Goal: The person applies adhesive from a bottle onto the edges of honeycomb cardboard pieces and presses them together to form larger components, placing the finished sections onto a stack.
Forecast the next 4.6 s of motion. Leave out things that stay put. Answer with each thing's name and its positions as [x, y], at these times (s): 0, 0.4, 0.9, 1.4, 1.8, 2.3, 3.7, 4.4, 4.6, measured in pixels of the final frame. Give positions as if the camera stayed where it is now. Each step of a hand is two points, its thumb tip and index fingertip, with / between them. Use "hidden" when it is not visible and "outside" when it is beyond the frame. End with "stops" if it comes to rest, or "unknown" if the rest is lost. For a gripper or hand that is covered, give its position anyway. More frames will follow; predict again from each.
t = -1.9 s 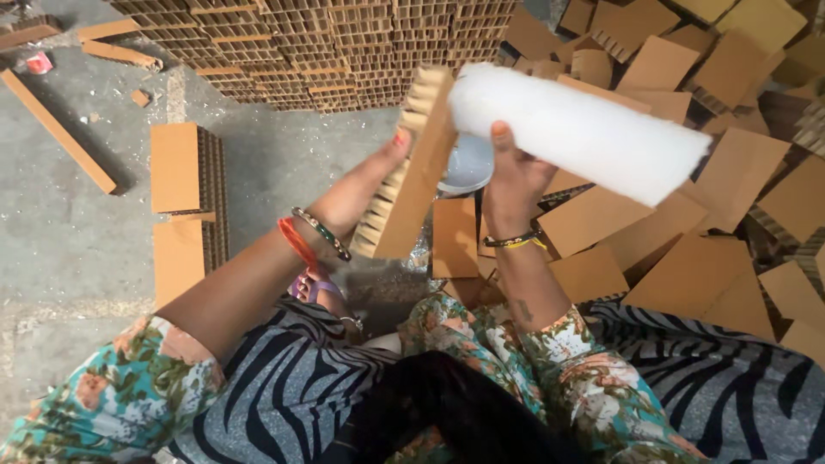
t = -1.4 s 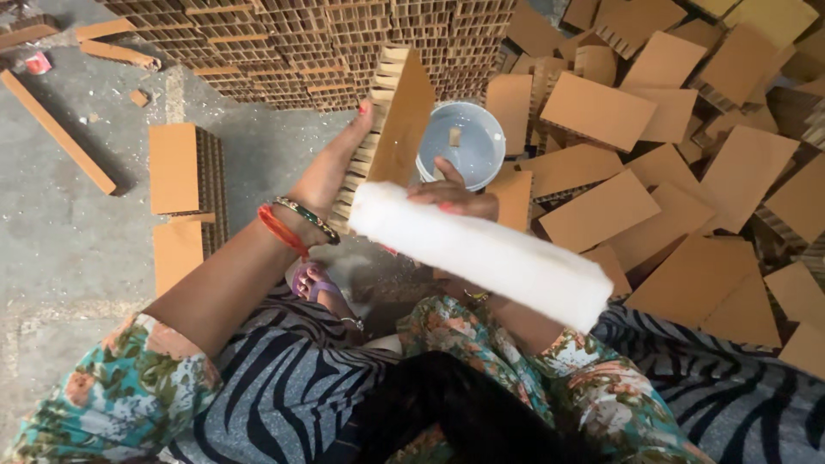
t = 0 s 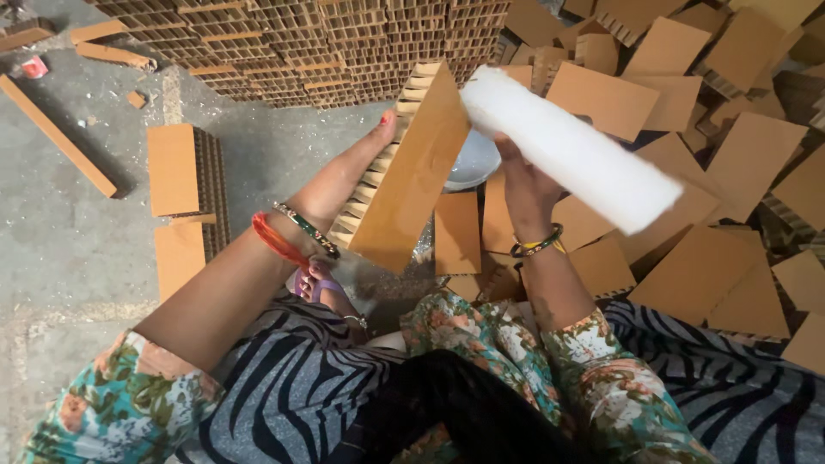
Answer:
white foam block: [571, 148] [571, 151] [487, 189] [502, 155] [440, 159] [495, 197] [374, 256] stops
honeycomb cardboard piece: [404, 168] [389, 159] [341, 104] [370, 158] [335, 122] [345, 111] [363, 128] [387, 138] [385, 142]
honeycomb cardboard piece: [456, 232] [456, 232] [456, 232] [456, 232] [456, 232] [456, 232] [440, 217] hidden hidden
left hand: [385, 119]/[420, 130] [371, 109]/[408, 124] [303, 66]/[360, 91] [351, 107]/[392, 127] [313, 81]/[350, 113] [319, 73]/[365, 109] [346, 96]/[357, 89] [393, 136]/[356, 66] [396, 139]/[357, 68]
right hand: [501, 138]/[524, 112] [496, 145]/[513, 113] [425, 233]/[444, 176] [435, 174]/[450, 147] [430, 197]/[414, 169] [494, 180]/[485, 172] [426, 256]/[436, 212] [422, 174]/[444, 91] [419, 183]/[441, 101]

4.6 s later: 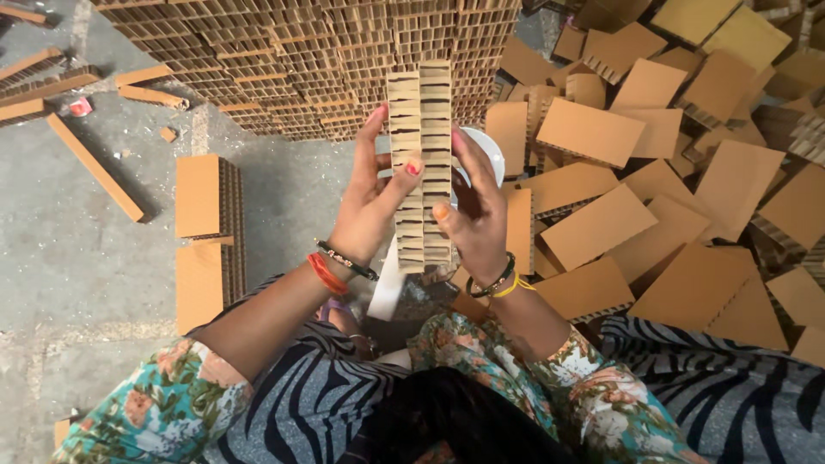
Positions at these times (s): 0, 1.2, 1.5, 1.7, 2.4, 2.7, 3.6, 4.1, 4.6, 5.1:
honeycomb cardboard piece: [406, 171] [411, 169] [328, 120] [271, 87] hidden hidden hidden hidden hidden hidden
honeycomb cardboard piece: [437, 162] [373, 175] [242, 99] [49, 20] hidden hidden hidden hidden hidden hidden
honeycomb cardboard piece: [520, 228] [520, 228] [520, 228] [520, 228] [520, 228] [520, 228] [520, 228] [501, 275] [414, 179] [364, 145]
left hand: [417, 169]/[382, 108] [424, 162]/[389, 105] [315, 97]/[343, 77] [248, 68]/[315, 46] [316, 63]/[325, 61] [297, 77]/[296, 70] [302, 114]/[295, 100] [408, 208]/[403, 183] [416, 201]/[395, 171] [373, 162]/[360, 145]
right hand: [439, 208]/[458, 136] [439, 215]/[456, 140] [378, 255]/[377, 144] [348, 201]/[318, 149] outside outside [506, 127]/[513, 108] [509, 251]/[506, 226] [399, 246]/[392, 229] [380, 302]/[376, 269]

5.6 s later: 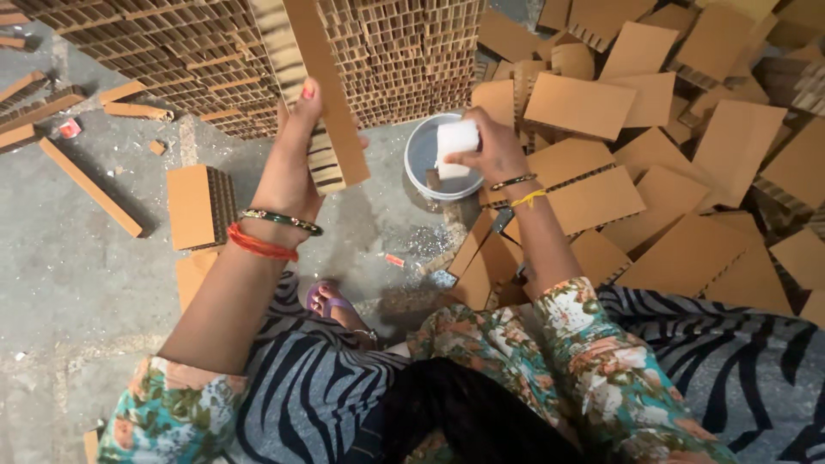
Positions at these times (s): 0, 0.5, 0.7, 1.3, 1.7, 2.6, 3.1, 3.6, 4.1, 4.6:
white foam block: [456, 147] [451, 139] [459, 139] [555, 106] [554, 101] [464, 225] [550, 118] [470, 164] [560, 120] [557, 116]
honeycomb cardboard piece: [309, 84] [352, 97] [338, 91] [374, 121] [415, 145] [369, 120] [404, 164] [339, 109] [395, 167] [393, 169]
left hand: [309, 91]/[329, 91] [341, 93]/[358, 89] [317, 82]/[342, 81] [347, 113]/[388, 130] [390, 133]/[428, 146] [337, 109]/[381, 129] [379, 137]/[417, 156] [294, 86]/[348, 101] [368, 151]/[397, 154] [365, 138]/[407, 154]
right hand: [444, 157]/[467, 124] [447, 168]/[452, 138] [454, 167]/[462, 137] [497, 136]/[518, 94] [475, 110]/[492, 94] [461, 232]/[416, 202] [473, 122]/[491, 102] [405, 187]/[420, 147] [473, 121]/[491, 100] [485, 125]/[502, 102]

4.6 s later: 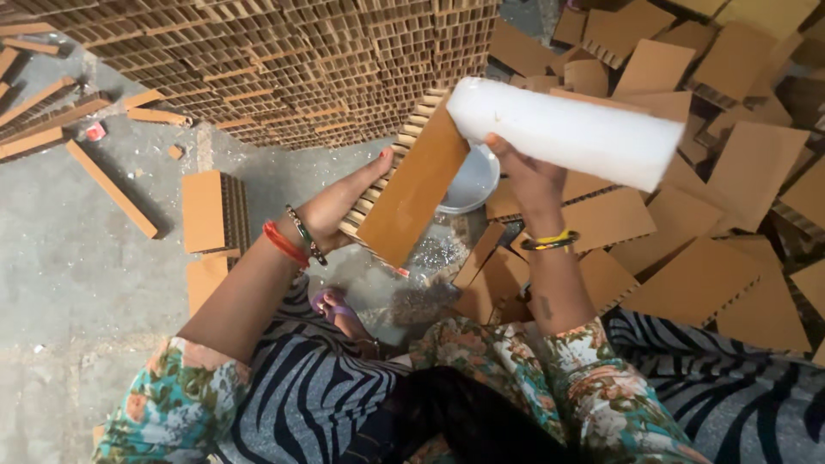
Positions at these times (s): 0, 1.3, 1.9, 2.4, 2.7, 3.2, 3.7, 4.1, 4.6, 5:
white foam block: [565, 131] [510, 209] [427, 248] stops
honeycomb cardboard piece: [407, 179] [361, 127] [373, 125] [371, 127] [364, 117] [397, 133] [400, 146] stops
honeycomb cardboard piece: [603, 217] [603, 217] [603, 217] [562, 226] [541, 179] [403, 134] [414, 131] [414, 133] [408, 136] [405, 138]
left hand: [383, 148]/[421, 166] [331, 109]/[374, 125] [347, 110]/[388, 132] [347, 116]/[384, 135] [368, 137]/[371, 117] [409, 167]/[381, 107] [415, 184]/[387, 113] [415, 185]/[385, 115] stops
right hand: [496, 141]/[513, 119] [503, 224]/[498, 209] [457, 256]/[449, 237] [607, 237]/[565, 203] [579, 196]/[554, 133] [442, 180]/[451, 100] [432, 184]/[436, 102] [428, 189]/[438, 109] stops

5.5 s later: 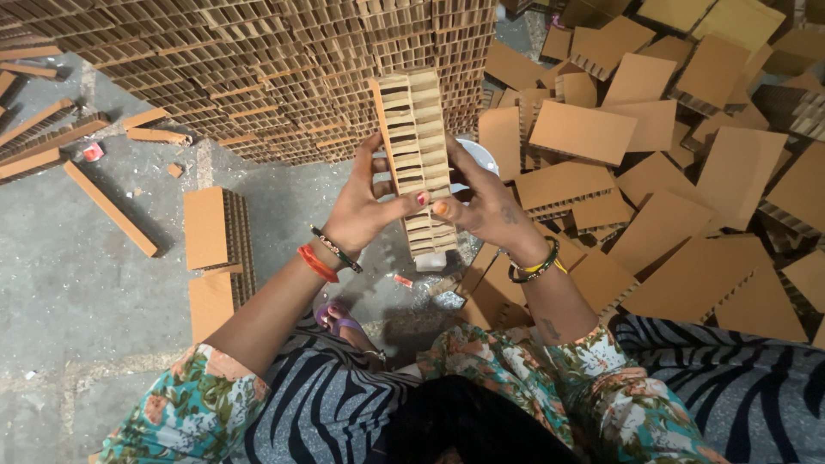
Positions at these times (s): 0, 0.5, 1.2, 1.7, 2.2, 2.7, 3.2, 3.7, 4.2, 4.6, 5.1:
white foam block: [431, 262] [431, 262] [431, 262] [431, 262] [431, 262] [431, 262] [431, 262] [431, 262] [431, 262] [431, 262] [453, 188]
honeycomb cardboard piece: [401, 165] [402, 171] [379, 142] outside hidden hidden hidden hidden hidden hidden hidden
honeycomb cardboard piece: [434, 160] [417, 168] [302, 149] outside hidden hidden hidden hidden hidden hidden hidden
honeycomb cardboard piece: [565, 184] [565, 184] [565, 184] [565, 184] [565, 184] [565, 184] [565, 184] [563, 190] [485, 160] [382, 145] [379, 149]
left hand: [422, 198]/[384, 132] [423, 202]/[387, 136] [391, 168]/[367, 119] [412, 171]/[423, 156] [416, 236]/[434, 197] [407, 244]/[413, 207] [409, 248]/[409, 218] [401, 248]/[396, 220] [438, 241]/[407, 155] [406, 174]/[352, 115] [393, 156]/[352, 116]
right hand: [435, 208]/[441, 131] [436, 211]/[438, 137] [428, 209]/[422, 129] outside outside outside outside [543, 218]/[528, 177] [487, 189]/[492, 100] [448, 272]/[426, 205] [447, 221]/[449, 198]

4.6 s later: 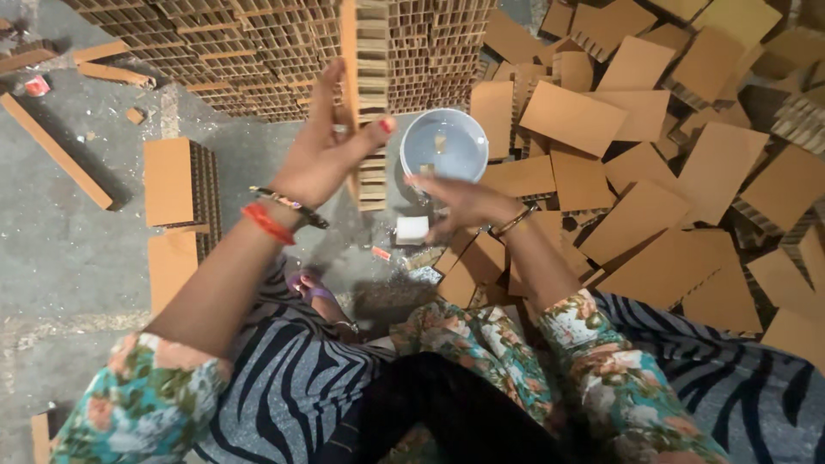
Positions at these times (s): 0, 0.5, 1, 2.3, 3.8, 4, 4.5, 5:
white foam block: [411, 229] [438, 157] [458, 153] [543, 108] [541, 118] [544, 117] [456, 177] [518, 131]
honeycomb cardboard piece: [366, 103] [360, 105] [364, 111] [392, 157] [394, 162] [389, 158] [335, 91] [380, 151]
left hand: [392, 136]/[335, 63] [380, 114]/[335, 65] [381, 126]/[341, 78] [380, 128]/[411, 134] [375, 126]/[414, 153] [361, 120]/[405, 147] [285, 60]/[337, 81] [357, 111]/[398, 140]
right hand: [427, 244]/[409, 173] [430, 192]/[433, 167] [462, 172]/[473, 140] [462, 117]/[488, 93] [465, 125]/[485, 104] [472, 126]/[489, 105] [405, 206]/[417, 165] [448, 150]/[468, 114]

